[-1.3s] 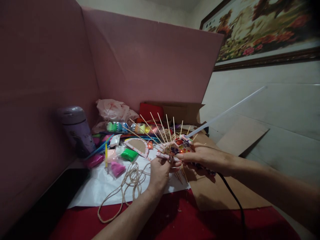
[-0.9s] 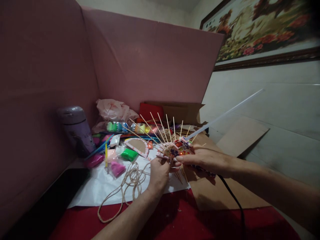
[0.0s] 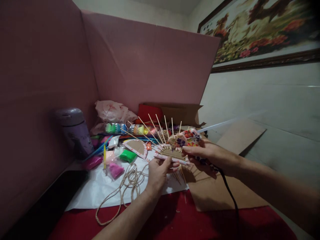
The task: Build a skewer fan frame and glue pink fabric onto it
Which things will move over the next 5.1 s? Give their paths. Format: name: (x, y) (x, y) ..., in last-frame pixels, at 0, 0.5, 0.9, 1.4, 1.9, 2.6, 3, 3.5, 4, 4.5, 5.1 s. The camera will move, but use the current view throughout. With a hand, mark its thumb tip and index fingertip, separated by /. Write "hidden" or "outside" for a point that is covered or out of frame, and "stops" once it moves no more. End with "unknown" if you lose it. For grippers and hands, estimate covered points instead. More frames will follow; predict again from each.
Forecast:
semicircular cardboard fan frame with skewers: (169, 151) (157, 141) (159, 141) (168, 140) (169, 138) (192, 134) (195, 135) (192, 136) (193, 136) (194, 136) (189, 137)
floral patterned hot glue gun: (190, 141) (198, 150) (203, 155) (212, 162) stops
thin wooden skewer: hidden hidden hidden hidden hidden hidden hidden hidden hidden (172, 167) (161, 151)
left hand: (173, 156)/(175, 159) (159, 147)/(160, 149) (161, 147)/(162, 149) (165, 149)/(169, 148) (169, 152)/(170, 147) (167, 159)/(167, 160) (175, 162)/(173, 158) (176, 163)/(177, 159) (177, 165)/(179, 161) (175, 158)/(173, 158) (166, 154)/(164, 159)

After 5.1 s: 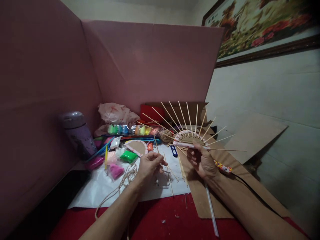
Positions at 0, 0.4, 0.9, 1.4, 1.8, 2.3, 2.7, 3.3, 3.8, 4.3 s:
semicircular cardboard fan frame with skewers: (189, 137) (188, 138) (189, 138) (186, 141) (183, 144) (182, 145) stops
thin wooden skewer: (158, 152) (152, 151) (147, 151) (147, 150) (146, 153) stops
left hand: (164, 155)/(163, 160) (157, 150)/(155, 149) (154, 149)/(155, 154) (156, 149)/(156, 153) (158, 151)/(156, 153) (160, 153)/(157, 154) stops
right hand: (194, 143)/(195, 148) (194, 143)/(195, 148) (195, 142)/(196, 148) (191, 146)/(190, 153) (187, 149)/(187, 156) (184, 151)/(185, 158) stops

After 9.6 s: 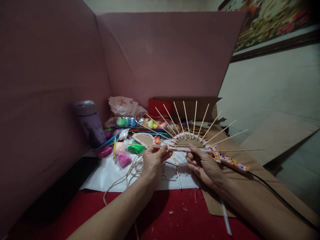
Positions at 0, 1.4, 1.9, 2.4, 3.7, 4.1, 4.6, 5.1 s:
right hand: (191, 146)/(193, 152) (191, 146)/(189, 150) stops

